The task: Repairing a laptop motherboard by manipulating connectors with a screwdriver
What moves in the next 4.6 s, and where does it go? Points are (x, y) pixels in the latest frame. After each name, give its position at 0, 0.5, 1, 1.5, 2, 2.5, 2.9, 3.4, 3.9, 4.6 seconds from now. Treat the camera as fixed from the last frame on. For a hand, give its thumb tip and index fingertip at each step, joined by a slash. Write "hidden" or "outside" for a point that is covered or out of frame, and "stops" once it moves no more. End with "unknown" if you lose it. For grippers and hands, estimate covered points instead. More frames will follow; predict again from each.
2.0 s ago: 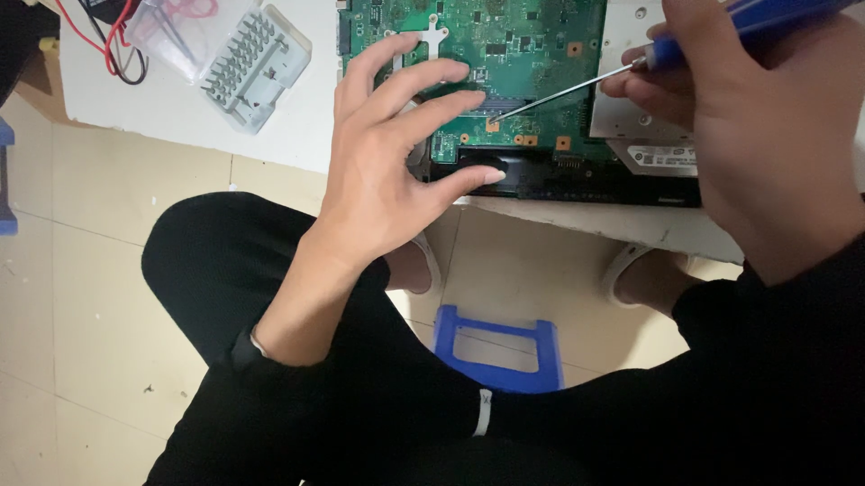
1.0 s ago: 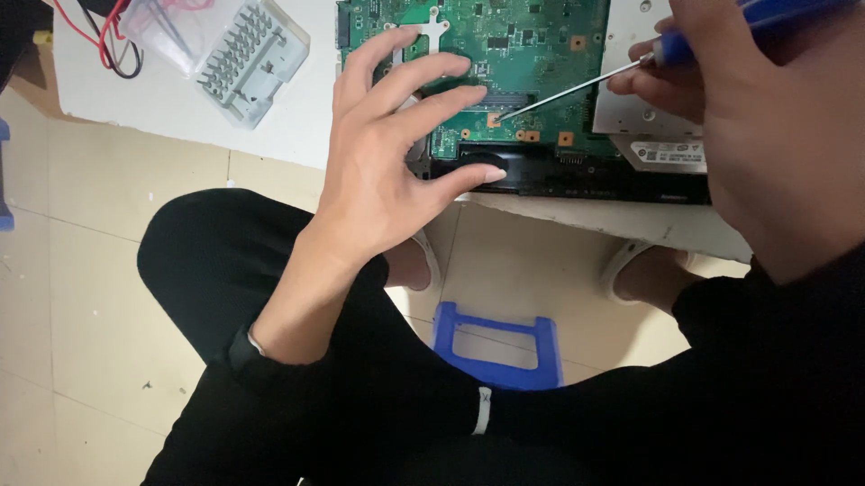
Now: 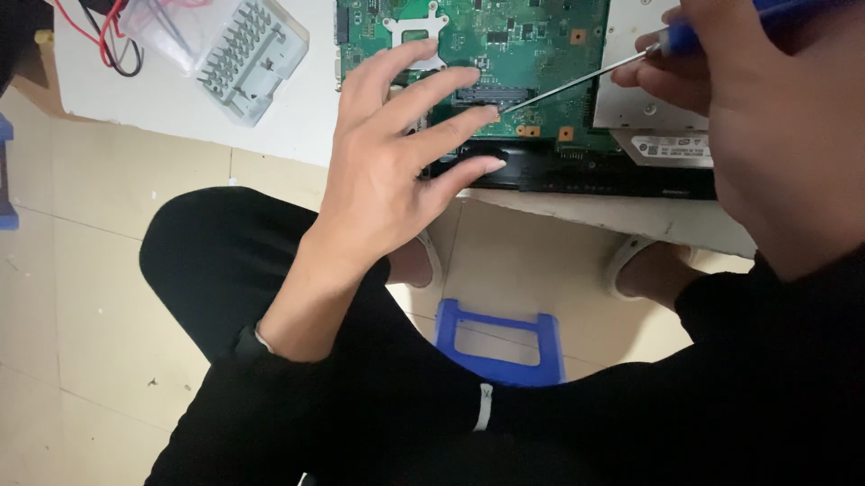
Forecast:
blue-handled screwdriver: (677, 42) (680, 39) (678, 40) (674, 45) (695, 33) (698, 31) (699, 33) (693, 38) (691, 36) (694, 96)
left hand: (502, 156)/(493, 118) (507, 157)/(494, 116) (507, 157)/(488, 113) (525, 165)/(504, 111) (514, 149)/(492, 114) (510, 147)/(495, 113) (506, 148)/(496, 114) (502, 149)/(496, 111) (496, 145)/(473, 89) (493, 129)/(481, 100)
right hand: outside/(681, 16) outside outside/(679, 26) outside/(691, 9) outside/(697, 23) outside/(707, 4) outside/(705, 16) (621, 272)/outside (633, 238)/outside (638, 46)/(670, 54)

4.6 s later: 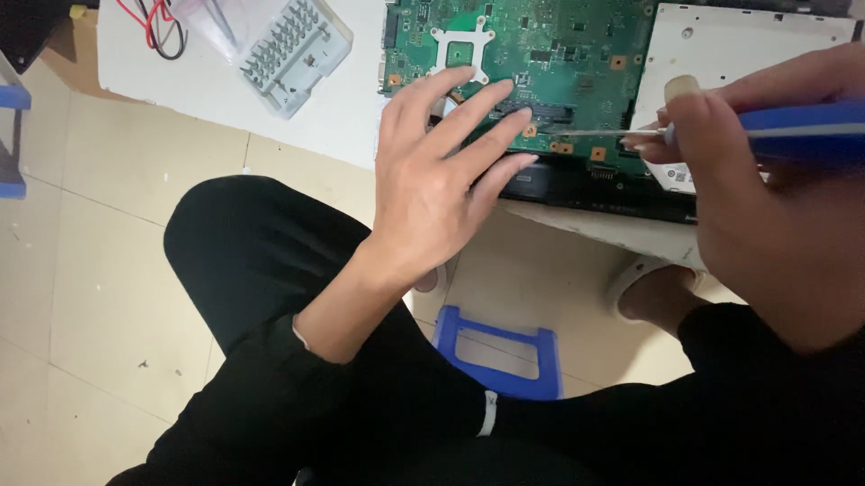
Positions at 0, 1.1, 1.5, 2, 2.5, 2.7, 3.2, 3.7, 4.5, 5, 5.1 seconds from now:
blue-handled screwdriver: (737, 132) (730, 128) (726, 127) (740, 121) (746, 120) (745, 120) (745, 119) (747, 122) (776, 119) stops
left hand: (530, 145)/(523, 116) (530, 146)/(525, 133) (527, 147)/(526, 133) (529, 145)/(527, 131) (530, 149)/(526, 129) (528, 148)/(530, 130) (529, 143)/(537, 127) (539, 132)/(537, 132) (535, 123)/(532, 125) stops
right hand: (686, 81)/(717, 91) (665, 83)/(700, 103) (666, 82)/(699, 96) (689, 66)/(722, 90) (697, 64)/(723, 90) (695, 61)/(724, 81) (696, 58)/(715, 92) (694, 73)/(709, 105) (728, 59)/(729, 94) (730, 55)/(737, 91) (729, 44)/(735, 80)

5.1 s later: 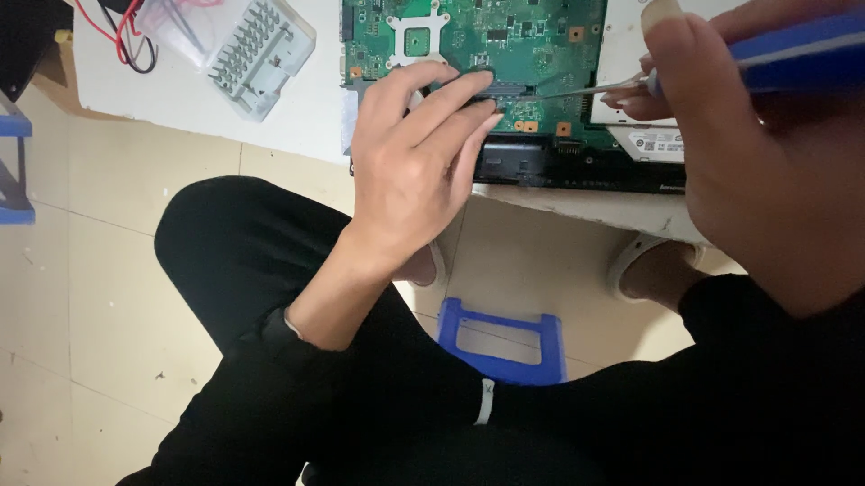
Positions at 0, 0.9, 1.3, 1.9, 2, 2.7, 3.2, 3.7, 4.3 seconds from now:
blue-handled screwdriver: (729, 72) (729, 75) (725, 80) (727, 79) (728, 79) (726, 76) (715, 74) (719, 74) (706, 80)
left hand: (491, 106)/(488, 106) (513, 130)/(493, 119) (510, 128)/(496, 119) (504, 120)/(495, 112) (504, 123)/(495, 110) (498, 116)/(490, 106) (496, 123)/(497, 111) (498, 122)/(491, 113) (495, 108)/(501, 109)
right hand: outside/(681, 35) (672, 15)/(674, 55) (664, 19)/(684, 59) (665, 21)/(683, 61) (667, 17)/(688, 56) (653, 18)/(665, 61) (663, 23)/(673, 63) (665, 27)/(678, 64) (647, 29)/(658, 67)

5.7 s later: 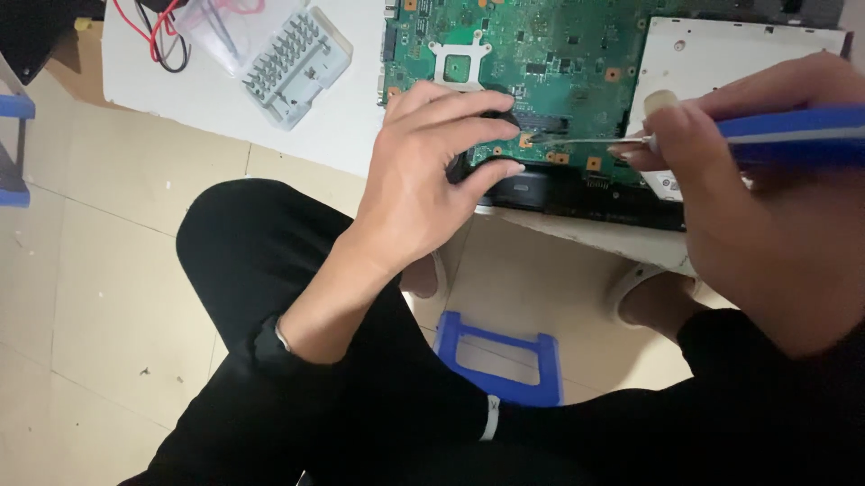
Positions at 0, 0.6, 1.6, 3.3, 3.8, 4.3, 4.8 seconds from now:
blue-handled screwdriver: (723, 139) (721, 136) (736, 128) hidden (748, 128) (755, 127) (758, 129)
left hand: (524, 164)/(516, 136) (523, 161)/(525, 139) (517, 152)/(528, 139) (531, 156)/(527, 135) (521, 134)/(523, 143) (525, 142)/(521, 141) (533, 158)/(521, 138)
right hand: (670, 91)/(703, 109) (647, 97)/(690, 109) (681, 78)/(719, 100) unknown

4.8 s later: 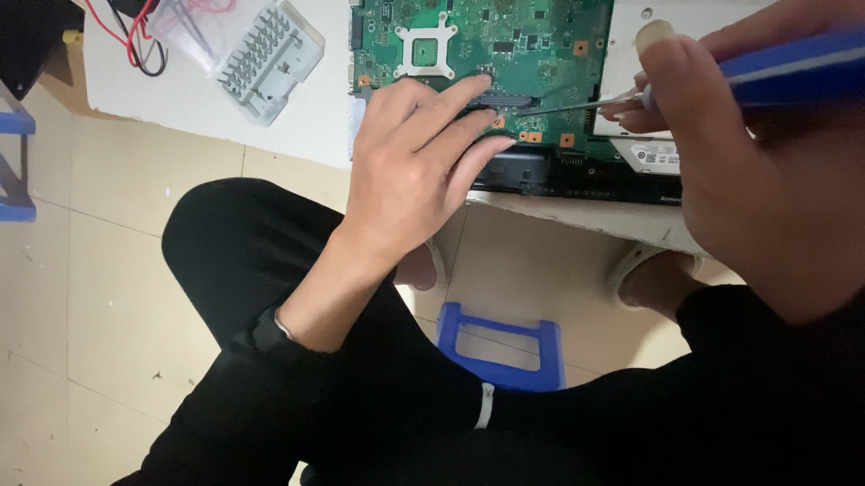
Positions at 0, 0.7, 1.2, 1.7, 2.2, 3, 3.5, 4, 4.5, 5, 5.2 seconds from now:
blue-handled screwdriver: (722, 85) (726, 87) (723, 89) (715, 92) (716, 92) (696, 87) (688, 83) (686, 83) (681, 84) stops
right hand: (661, 23)/(683, 53) (669, 28)/(686, 64) (671, 44)/(683, 74) (660, 44)/(668, 82) (659, 40)/(681, 64) (642, 33)/(672, 59) (617, 35)/(657, 63) (615, 42)/(662, 57) (615, 37)/(661, 60) (612, 41)/(651, 67) (620, 41)/(657, 60)

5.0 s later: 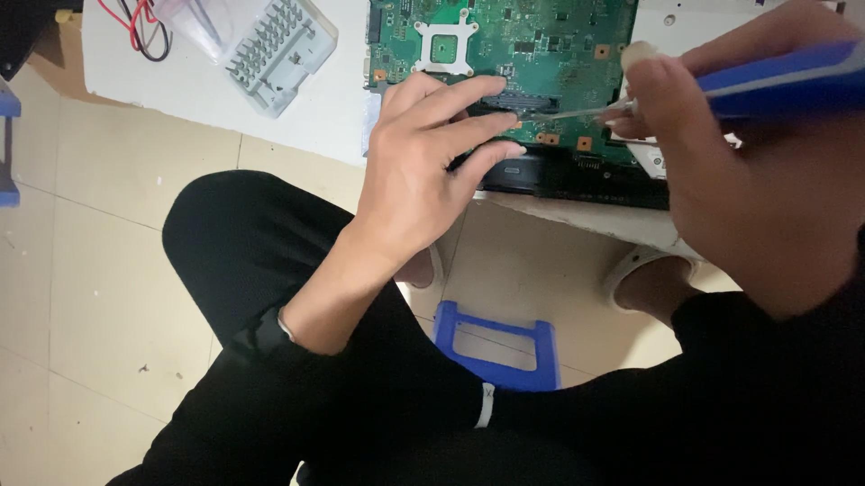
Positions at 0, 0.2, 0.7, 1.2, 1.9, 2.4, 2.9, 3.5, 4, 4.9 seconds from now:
blue-handled screwdriver: (705, 96) (705, 97) (702, 96) (699, 94) (687, 99) (708, 87) (712, 84) (729, 77) (743, 77) (762, 79)
left hand: (519, 146)/(515, 123) (521, 146)/(515, 121) (520, 145)/(511, 120) (521, 147)/(513, 120) (525, 147)/(501, 118) (523, 147)/(505, 119) (525, 138)/(514, 120) (522, 124)/(509, 127) (491, 101)/(483, 117) (522, 118)/(512, 120)
right hand: (638, 46)/(675, 74) (646, 47)/(682, 68) (644, 44)/(672, 74) (627, 53)/(673, 66) (613, 61)/(663, 76) (654, 38)/(674, 65) (655, 27)/(673, 64) (696, 13)/(708, 41) outside/(776, 24) (738, 18)/(765, 33)

